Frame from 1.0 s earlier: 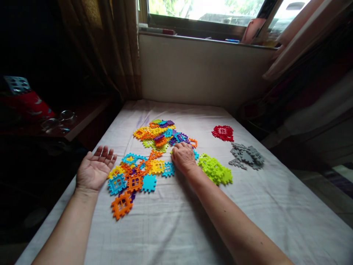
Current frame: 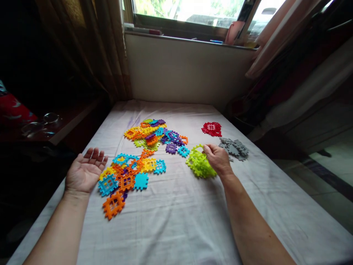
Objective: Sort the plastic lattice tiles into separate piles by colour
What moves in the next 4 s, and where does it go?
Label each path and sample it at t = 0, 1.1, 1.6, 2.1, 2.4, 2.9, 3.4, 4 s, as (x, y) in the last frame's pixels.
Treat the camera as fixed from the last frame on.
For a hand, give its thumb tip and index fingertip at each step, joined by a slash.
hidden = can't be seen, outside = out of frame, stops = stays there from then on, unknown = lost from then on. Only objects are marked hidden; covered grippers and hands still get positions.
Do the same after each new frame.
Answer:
lime green square tile: (152, 147) (152, 147) (152, 147) (152, 147) (151, 146) (157, 152) (188, 149) (193, 153)
right hand: (202, 146)/(199, 150) (174, 154)/(178, 142) (158, 139)/(154, 136) (159, 143)/(153, 140) (156, 152)/(153, 150) (161, 155)/(155, 148) (185, 152)/(185, 146) (187, 153)/(185, 150)

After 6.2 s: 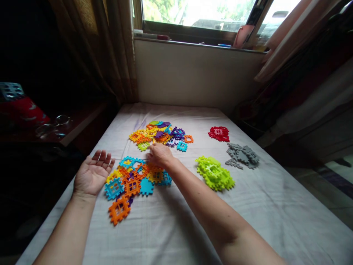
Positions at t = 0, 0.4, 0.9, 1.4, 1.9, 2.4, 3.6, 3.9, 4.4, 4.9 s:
lime green square tile: (143, 146) (142, 149) (208, 152) hidden hidden hidden hidden hidden hidden hidden
right hand: (147, 154)/(148, 153) (142, 154)/(146, 149) (204, 156)/(207, 151) (212, 167)/(213, 156) (152, 148)/(148, 143) (154, 139)/(154, 139) (221, 168)/(219, 168) (220, 168)/(220, 168) (181, 131)/(186, 125) (150, 145)/(157, 138)

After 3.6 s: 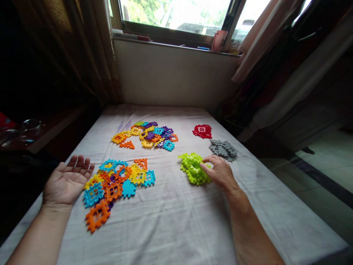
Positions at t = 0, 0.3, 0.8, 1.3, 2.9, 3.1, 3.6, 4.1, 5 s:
solid lime green tile: (139, 124) (139, 124) (139, 124) (139, 124) (195, 156) (195, 161) hidden hidden hidden
pile of lime green tiles: (195, 169) (195, 169) (195, 169) (195, 169) (195, 169) (195, 169) (184, 151) (178, 130) (182, 130)
right hand: (202, 164)/(201, 165) (202, 164)/(202, 165) (165, 131)/(171, 126) (134, 147)/(142, 140) (199, 149)/(195, 149) (200, 158)/(199, 154) (177, 158)/(183, 145) (173, 132)/(179, 125) (176, 146)/(175, 145)

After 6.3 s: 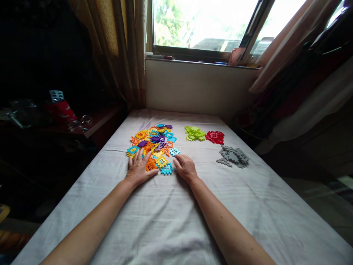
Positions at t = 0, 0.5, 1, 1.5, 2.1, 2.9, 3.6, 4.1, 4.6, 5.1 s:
pile of mixed-colour tiles: (153, 149) (153, 146) (153, 148) (152, 153) (149, 157) (152, 154) (150, 152) (145, 157) stops
left hand: (156, 169)/(150, 153) (136, 149)/(133, 143) (136, 152)/(132, 146) (139, 155)/(132, 146) (138, 154)/(130, 144) (139, 153)/(136, 145) (157, 171)/(157, 162) (123, 164)/(120, 158) (125, 166)/(124, 160) (149, 178)/(149, 167)
right hand: (175, 160)/(173, 157) (166, 159)/(168, 149) (163, 123)/(168, 121) (152, 135)/(153, 137) (136, 134)/(140, 133) (166, 136)/(164, 136) (174, 158)/(173, 152) (179, 160)/(176, 158) (182, 165)/(179, 164) (166, 178)/(169, 172)

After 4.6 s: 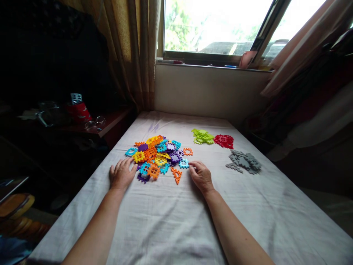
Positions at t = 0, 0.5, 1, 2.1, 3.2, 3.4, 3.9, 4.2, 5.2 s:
orange triangular tile: (176, 174) (175, 173) (177, 171) (202, 162) (202, 162) (202, 162) hidden hidden hidden
orange square lattice tile: (154, 171) (155, 171) (151, 168) (151, 165) (173, 166) (199, 156) stops
left hand: (134, 164)/(133, 159) (157, 178)/(158, 167) (154, 173)/(154, 162) (153, 169)/(153, 158) (167, 176)/(165, 159) (153, 165)/(149, 150) (132, 158)/(129, 150) (146, 169)/(145, 161) (143, 172)/(140, 165)
right hand: (190, 166)/(187, 165) (174, 179)/(177, 173) (180, 174)/(180, 171) (179, 158)/(177, 153) (180, 163)/(178, 163) (202, 156)/(200, 156) (197, 163)/(197, 157) (199, 161)/(198, 157) (200, 163)/(200, 157)

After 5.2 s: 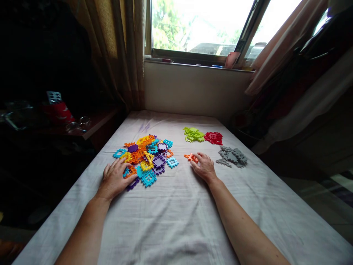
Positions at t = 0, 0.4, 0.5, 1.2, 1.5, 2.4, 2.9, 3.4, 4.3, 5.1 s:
orange square lattice tile: (130, 172) (131, 170) (131, 170) (134, 168) (143, 168) (158, 172) (195, 158) stops
orange square lattice tile: hidden hidden hidden hidden hidden hidden (136, 156) (136, 156) (136, 158) (158, 160)
left hand: (134, 174)/(130, 167) (134, 174)/(129, 164) (134, 174)/(129, 164) (140, 172)/(135, 162) (147, 174)/(142, 156) (161, 180)/(156, 159) (134, 164)/(129, 151) (130, 163)/(132, 160) (134, 161)/(133, 159) (152, 163)/(151, 163)
right hand: (192, 161)/(192, 156) (190, 161)/(190, 154) (190, 160)/(188, 155) (191, 160)/(188, 154) (189, 161)/(186, 155) (163, 172)/(161, 173) (204, 159)/(202, 156) (202, 164)/(198, 159) (203, 163)/(199, 159) (185, 164)/(181, 161)

